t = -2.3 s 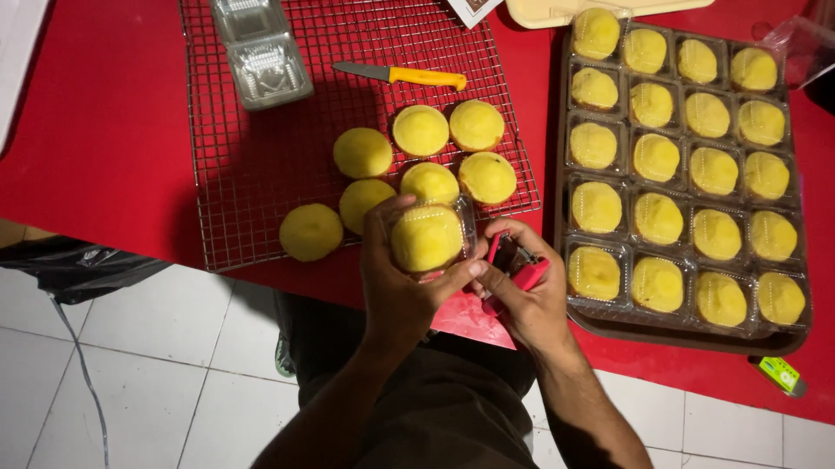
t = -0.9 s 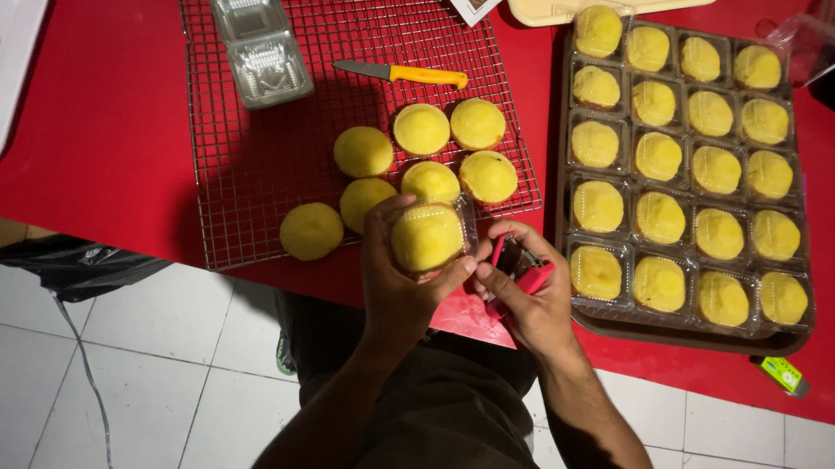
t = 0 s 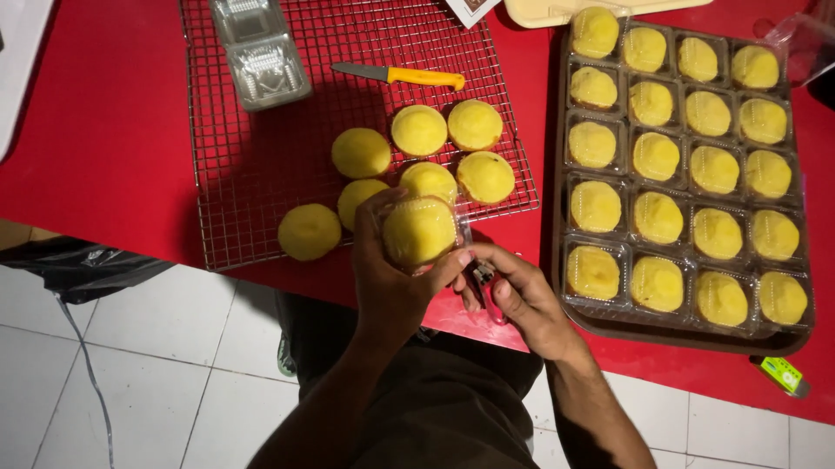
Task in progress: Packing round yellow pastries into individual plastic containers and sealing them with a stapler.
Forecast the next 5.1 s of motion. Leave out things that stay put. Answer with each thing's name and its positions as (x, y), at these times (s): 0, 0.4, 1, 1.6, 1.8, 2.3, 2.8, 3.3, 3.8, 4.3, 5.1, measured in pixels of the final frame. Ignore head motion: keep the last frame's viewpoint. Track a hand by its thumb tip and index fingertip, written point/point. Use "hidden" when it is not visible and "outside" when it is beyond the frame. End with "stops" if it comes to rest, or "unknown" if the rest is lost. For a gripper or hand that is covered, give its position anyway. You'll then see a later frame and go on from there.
yellow pastry in clear plastic container: (421, 232) (424, 233) (426, 234) (438, 229) (438, 229) (437, 229) (440, 232) (426, 228) (417, 222) (260, 153) (278, 163)
pink stapler: (489, 290) (486, 283) (478, 278) (485, 275) (485, 274) (485, 271) (485, 277) (522, 280) (541, 301) (503, 301) (492, 295)
left hand: (465, 252)/(397, 186) (474, 254)/(404, 190) (480, 256)/(414, 190) (472, 250)/(425, 190) (472, 250)/(424, 189) (473, 249)/(426, 188) (474, 253)/(427, 193) (456, 245)/(407, 188) (454, 248)/(408, 180) (283, 163)/(222, 121) (341, 208)/(337, 236)
right hand: (499, 283)/(455, 255) (487, 275)/(454, 260) (478, 276)/(456, 269) (483, 269)/(460, 266) (482, 268)/(462, 266) (488, 268)/(458, 266) (482, 272)/(464, 269) (499, 284)/(494, 244) (508, 312)/(509, 270) (544, 301)/(472, 274) (537, 255)/(483, 260)

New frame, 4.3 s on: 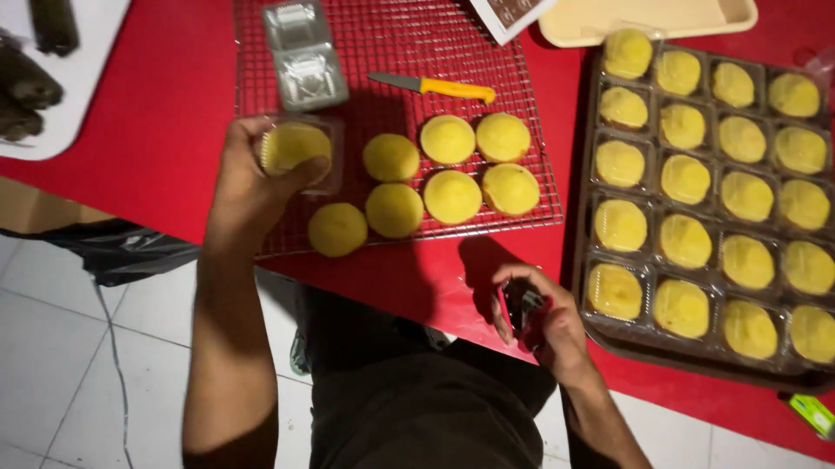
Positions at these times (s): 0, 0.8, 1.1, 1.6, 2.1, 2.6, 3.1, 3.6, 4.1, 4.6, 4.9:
yellow pastry in clear plastic container: (298, 152) (313, 164) stops
pink stapler: (522, 310) (512, 303) (523, 295) (531, 325) (458, 350) (450, 354) (468, 363) (528, 371) (619, 422) (626, 425) (610, 418)
small green staple box: (813, 414) (813, 414) (813, 414) (813, 414) (813, 414) (813, 414) (813, 414) (813, 414) (813, 414) (821, 419) (802, 427)
left hand: (319, 163)/(266, 121) (374, 206)/(366, 233) (516, 289)/(520, 290) (496, 264)/(525, 305) (423, 257)/(447, 278) (443, 290)/(454, 315) (461, 294)/(474, 339) (535, 311)/(537, 354) (641, 375)/(638, 405) (644, 375)/(639, 409) (624, 360)/(625, 396)
right hand: (564, 311)/(493, 281) (560, 265)/(505, 268) (515, 280)/(526, 278) (574, 332)/(572, 328) (454, 422)/(492, 424) (583, 306)/(568, 310) (542, 276)/(545, 259) outside (816, 431)/outside (813, 432)/outside (803, 446)/outside

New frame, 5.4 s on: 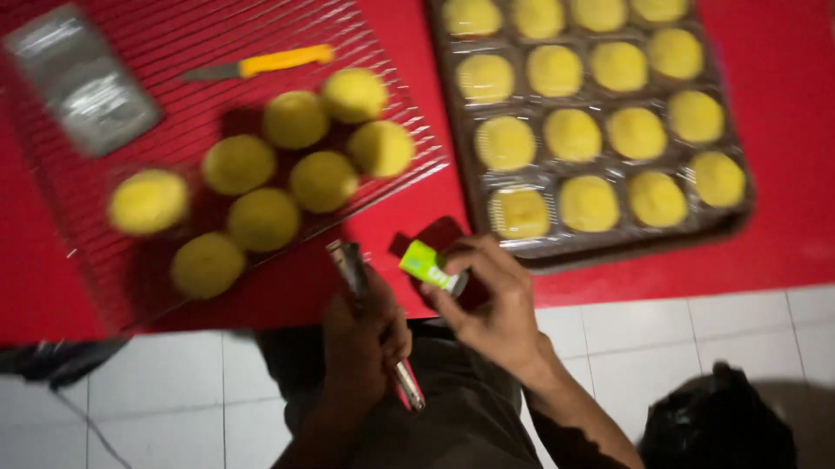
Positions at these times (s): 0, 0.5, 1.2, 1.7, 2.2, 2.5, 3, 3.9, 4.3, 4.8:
pink stapler: (374, 326) (372, 314) (353, 304) (355, 306) (349, 308) (361, 311) (365, 292) (367, 296) (368, 329) (369, 326)
small green staple box: (428, 266) (385, 272) (381, 272) (375, 273) (376, 277) (377, 278) (375, 280) (364, 287) hidden hidden
strip of metal staples: hidden hidden hidden hidden hidden hidden hidden (411, 276) (396, 284) (400, 284)
left hand: (394, 287)/(380, 313) (388, 260)/(372, 285) (381, 274)/(372, 269) (377, 268)/(372, 293) (380, 278)/(370, 296) (381, 272)/(371, 305) (397, 289)/(374, 255) (394, 292)/(368, 269) (398, 288)/(401, 284) (400, 291)/(402, 278)
right hand: (428, 282)/(447, 274) (399, 303)/(410, 283) (414, 281)/(405, 271) (417, 291)/(412, 291) (420, 291)/(419, 267) (424, 287)/(425, 280) (435, 274)/(433, 273) (415, 281)/(420, 282) (391, 300)/(394, 301) (390, 294)/(408, 296)

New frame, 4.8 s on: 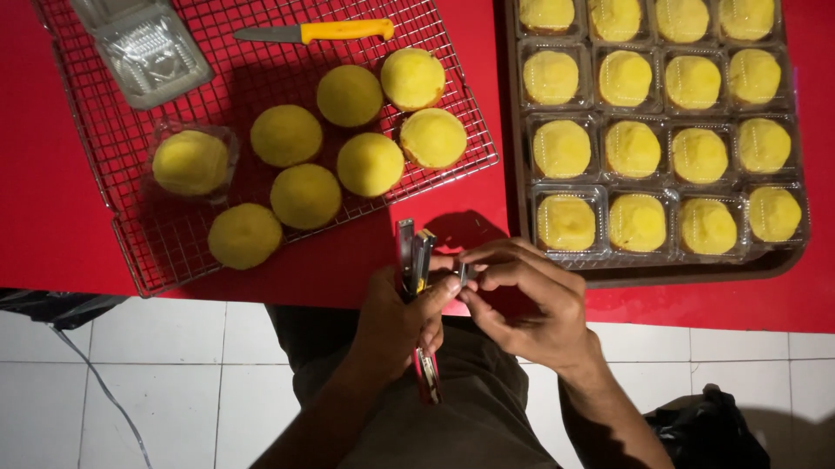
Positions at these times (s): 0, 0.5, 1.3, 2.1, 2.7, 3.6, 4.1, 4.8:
pink stapler: (417, 310) (418, 311) (430, 327) (448, 352) (437, 341) (475, 311) (454, 297) (389, 293)
strip of metal staples: (465, 275) (476, 260) (453, 284) (442, 276) hidden hidden hidden hidden
strip of metal staples: hidden (459, 270) hidden hidden hidden (427, 245) stops
left hand: (460, 281)/(457, 267) (459, 281)/(454, 260) (414, 246)/(451, 279) (432, 263)/(461, 313) (410, 251)/(441, 298) (464, 289)/(487, 316) (466, 332)/(458, 306) (393, 297)/(394, 284)
right hand: (462, 284)/(481, 291) (477, 273)/(498, 273) (454, 307)/(477, 304) (448, 296)/(461, 284) (461, 434)/(448, 397) (487, 314)/(472, 233) (454, 308)/(461, 246) (443, 283)/(451, 259)

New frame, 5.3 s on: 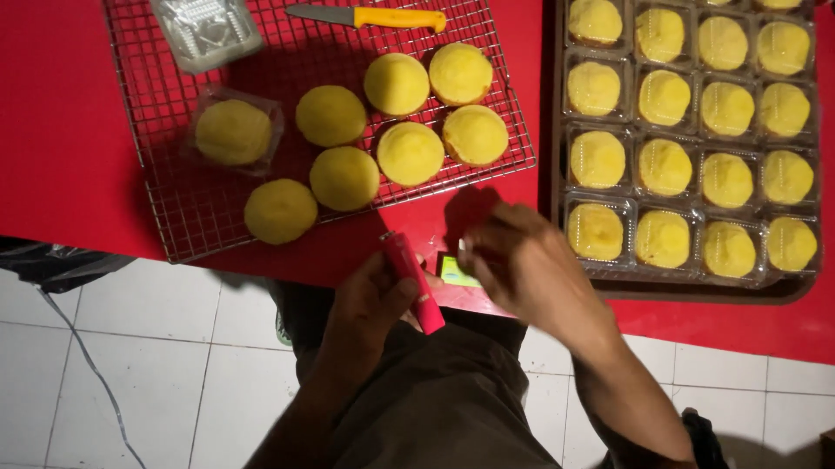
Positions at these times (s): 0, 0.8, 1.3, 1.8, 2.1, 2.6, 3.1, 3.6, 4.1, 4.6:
yellow pastry in clear plastic container: (234, 132) (234, 132) (234, 132) (234, 132) (234, 132) (234, 132) (235, 124) (211, 113) (398, 221) (411, 224)
pink stapler: (414, 283) (445, 290) (491, 293) (486, 279) (484, 271) (468, 246) (452, 253) (460, 296) (482, 297) (503, 267)
small green staple box: (458, 271) (601, 279) hidden hidden hidden hidden hidden hidden hidden hidden
left hand: (415, 283)/(422, 265) (448, 289)/(446, 287) (499, 291)/(468, 251) (494, 277)/(470, 252) (493, 277)/(480, 257) (301, 231)/(299, 233) (267, 129)/(197, 124) (249, 138)/(189, 100) (422, 251)/(375, 188) (445, 235)/(399, 191)
right hand: (461, 258)/(467, 245) (612, 310)/(626, 280) unknown

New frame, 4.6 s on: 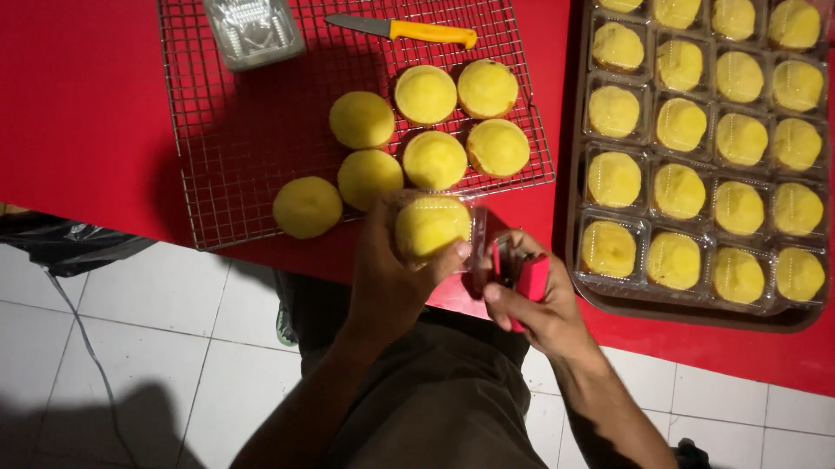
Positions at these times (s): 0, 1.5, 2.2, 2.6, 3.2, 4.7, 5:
pink stapler: (519, 279) (527, 270) (508, 287) (507, 295) (490, 285) (473, 265) (490, 257)
left hand: (468, 243)/(423, 199) (485, 266)/(437, 209) (482, 262)/(435, 210) (482, 259)/(435, 204) (486, 264)/(437, 206) (469, 249)/(417, 197) (480, 248)/(430, 193)
right hand: (492, 292)/(485, 258) (486, 275)/(497, 239) (533, 280)/(479, 248) (522, 291)/(475, 267) (488, 292)/(478, 281) (462, 283)/(485, 229) (494, 265)/(498, 225)

